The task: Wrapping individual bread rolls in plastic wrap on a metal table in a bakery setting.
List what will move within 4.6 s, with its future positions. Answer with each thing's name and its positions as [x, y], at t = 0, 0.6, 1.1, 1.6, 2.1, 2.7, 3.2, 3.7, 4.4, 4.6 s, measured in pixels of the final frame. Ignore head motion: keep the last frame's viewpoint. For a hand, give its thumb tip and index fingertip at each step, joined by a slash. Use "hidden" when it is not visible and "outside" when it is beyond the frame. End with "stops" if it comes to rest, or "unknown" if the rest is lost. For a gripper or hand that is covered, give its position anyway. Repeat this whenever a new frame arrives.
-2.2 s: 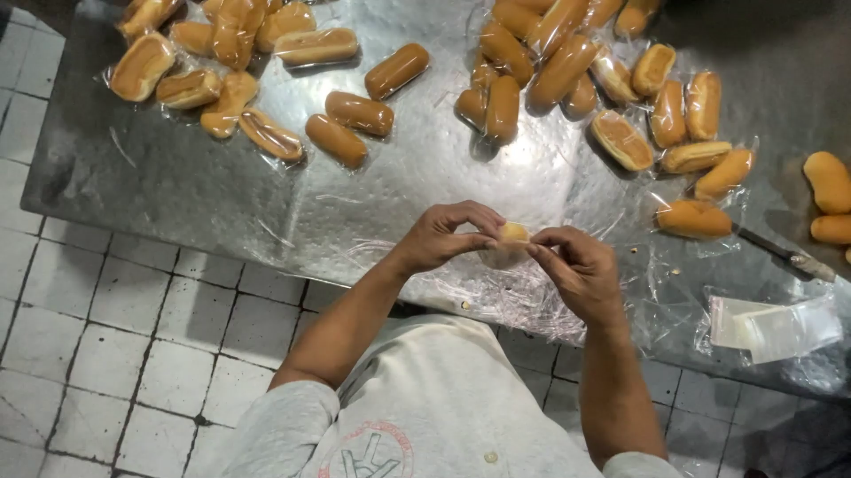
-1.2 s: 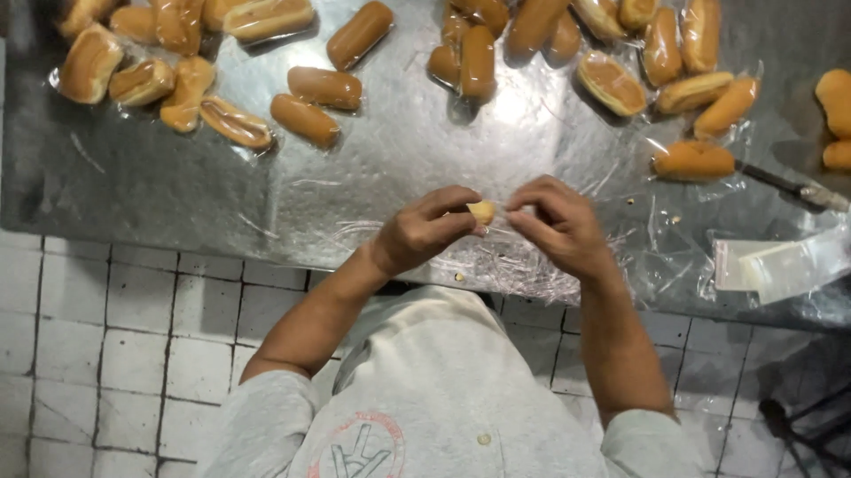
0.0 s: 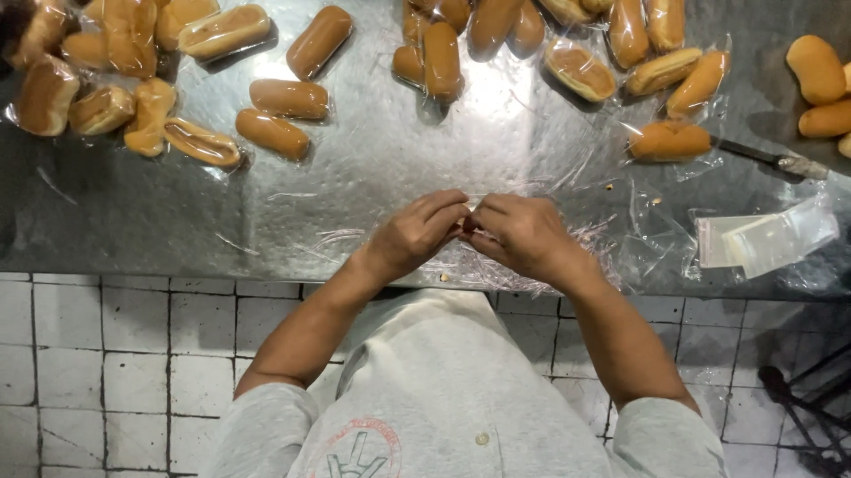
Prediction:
plastic-wrapped bread roll: [465, 223] [452, 222] [451, 202] [284, 4] outside outside hidden hidden hidden hidden
plastic-wrapped bread roll: [443, 60] [443, 60] [443, 60] [437, 57] [429, 189] [429, 254] [428, 246] [417, 212] [408, 181] [402, 202]
left hand: [467, 225]/[468, 210] [472, 174]/[463, 177] [431, 218]/[424, 202] [313, 143]/[300, 138] [448, 210]/[440, 168] [433, 223]/[435, 218] [444, 228]/[442, 224] [450, 255]/[456, 231] [406, 154]/[403, 157] [394, 220]/[382, 208]
right hand: [468, 233]/[474, 230] [485, 227]/[493, 181] [467, 227]/[467, 226] [433, 79]/[444, 97] [472, 173]/[468, 129] [469, 233]/[469, 229] [486, 247]/[485, 247] [454, 267]/[460, 265] [452, 168]/[462, 161] [433, 224]/[438, 227]

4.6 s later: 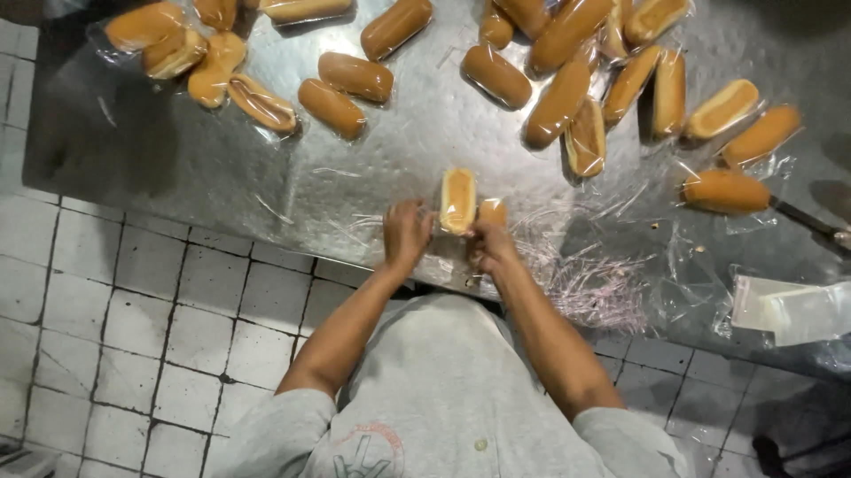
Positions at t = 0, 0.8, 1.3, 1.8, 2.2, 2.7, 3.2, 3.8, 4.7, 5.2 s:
plastic-wrapped bread roll: [457, 200] [298, 32] stops
plastic-wrapped bread roll: [492, 216] [471, 222] [508, 233] [496, 267] [472, 229] [493, 249] [507, 227] [509, 221] [464, 186] [457, 190]
left hand: [433, 216]/[424, 202] [477, 219]/[479, 200] [494, 224]/[494, 214] [492, 250]/[485, 238] [501, 243]/[497, 241] [493, 230]/[494, 223] [506, 231]/[501, 222] [502, 226]/[498, 218] [452, 200]/[450, 204] [455, 204]/[443, 182]
right hand: [469, 228]/[473, 231] [500, 218]/[517, 205] [541, 232]/[540, 225] [542, 256]/[545, 249] [505, 254]/[508, 248] [698, 268]/[688, 277] [518, 249]/[530, 250] [539, 241]/[545, 241] [504, 216]/[509, 214] [475, 199]/[478, 210]

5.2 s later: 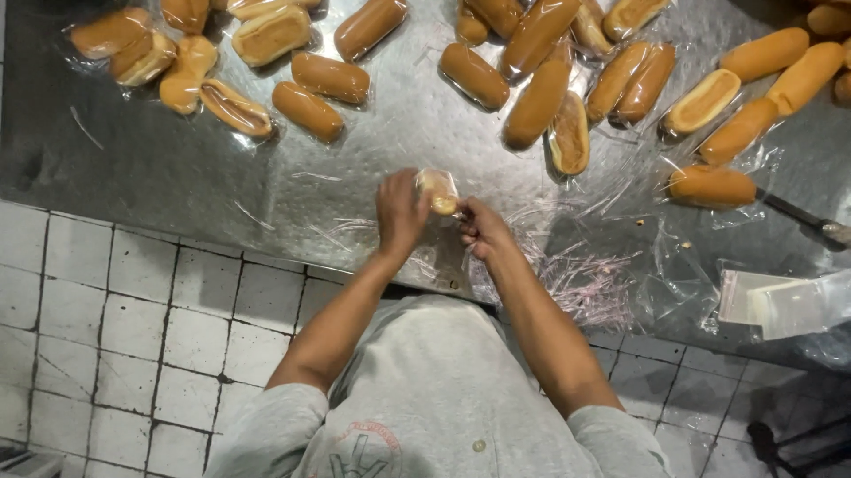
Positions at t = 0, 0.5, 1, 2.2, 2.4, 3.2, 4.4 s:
plastic-wrapped bread roll: [437, 194] [361, 81] outside stops
plastic-wrapped bread roll: [536, 104] [536, 104] [538, 93] [469, 234] [452, 232] [463, 225] [483, 165]
left hand: [438, 206]/[426, 184] [315, 113]/[322, 105] [438, 209]/[435, 201] [475, 235]/[472, 231] [463, 232]/[455, 232] [474, 234]/[470, 216] [463, 168]/[458, 170]
right hand: [458, 201]/[462, 211] [610, 407]/[613, 402] [509, 116]/[528, 126] [501, 252]/[505, 244] [465, 240]/[472, 236] [475, 242]/[487, 239] [506, 188]/[517, 182]

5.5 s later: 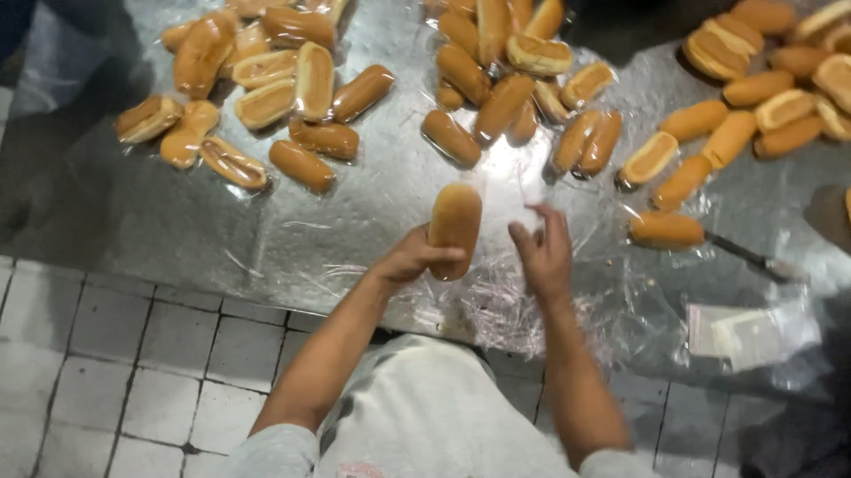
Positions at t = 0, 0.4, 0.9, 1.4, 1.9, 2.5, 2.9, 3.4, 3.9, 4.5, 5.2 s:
plastic-wrapped bread roll: [453, 231] [439, 290] [444, 277] [445, 291] [437, 281] [448, 283] [454, 286] [451, 263] [449, 238] [419, 220] [319, 55]
plastic-wrapped bread roll: hidden hidden hidden hidden hidden hidden hidden hidden [589, 180] [589, 180] [472, 229]
left hand: [465, 254]/[462, 227] [434, 315]/[454, 279] [443, 274]/[440, 234] [440, 284]/[447, 263] [433, 279]/[437, 270] [448, 298]/[448, 291] [452, 303]/[450, 295] [455, 230]/[453, 228] [445, 187]/[439, 190] [419, 231]/[423, 214] [500, 242]/[486, 224]
right hand: [500, 233]/[515, 213] [468, 279]/[474, 271] [444, 303]/[458, 265] [465, 277]/[468, 271] [463, 282]/[464, 278] [439, 310]/[453, 301] [477, 311]/[481, 312] [503, 240]/[500, 238] [490, 201]/[490, 202] [512, 233]/[511, 235] [483, 264]/[505, 242]

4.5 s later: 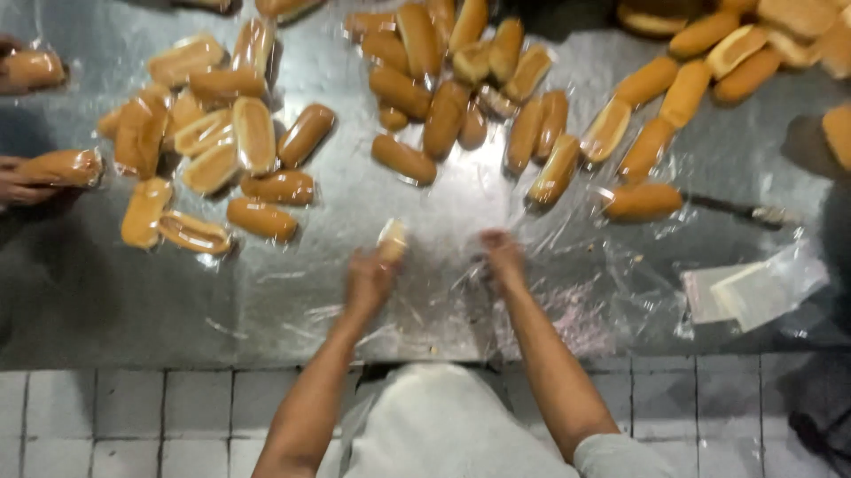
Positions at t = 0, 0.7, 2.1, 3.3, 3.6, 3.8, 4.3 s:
plastic-wrapped bread roll: [391, 244] [255, 119] stops
plastic-wrapped bread roll: [555, 170] [441, 245] [395, 317] [398, 295] [398, 310] [410, 292] [407, 303]
left hand: [386, 260]/[388, 240] [466, 257]/[452, 239] [396, 328]/[402, 284] [381, 296]/[376, 261] [375, 323]/[372, 288] [377, 308]/[377, 295] [395, 309]/[383, 264]
right hand: [487, 238]/[487, 239] [455, 280]/[474, 253] [413, 314]/[415, 309] [397, 338]/[406, 279] [400, 313]/[404, 305] [407, 310]/[412, 300] [435, 298]/[437, 296]

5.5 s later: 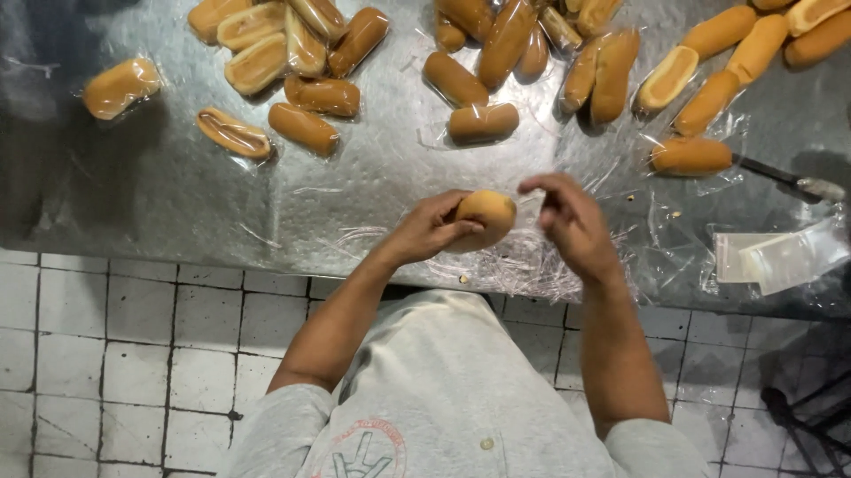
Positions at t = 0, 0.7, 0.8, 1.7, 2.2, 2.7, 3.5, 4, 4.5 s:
plastic-wrapped bread roll: [479, 220] [477, 218] [478, 211] [430, 193] [437, 190] [452, 200] [444, 201] [479, 228] [455, 210]
left hand: [480, 231]/[485, 201] [472, 180]/[476, 174] [473, 178]/[474, 171] [481, 215]/[474, 210] [487, 224]/[480, 220] [471, 211]/[462, 202] [478, 220]/[477, 212] [470, 203]/[465, 193] [466, 156]/[457, 156]
right hand: [528, 204]/[518, 188] [520, 195]/[519, 190] [520, 195]/[518, 190] [479, 234]/[487, 229] [478, 233]/[484, 225] [483, 239]/[492, 214] [478, 232]/[488, 230] [634, 209]/[620, 207] [503, 174]/[503, 179]

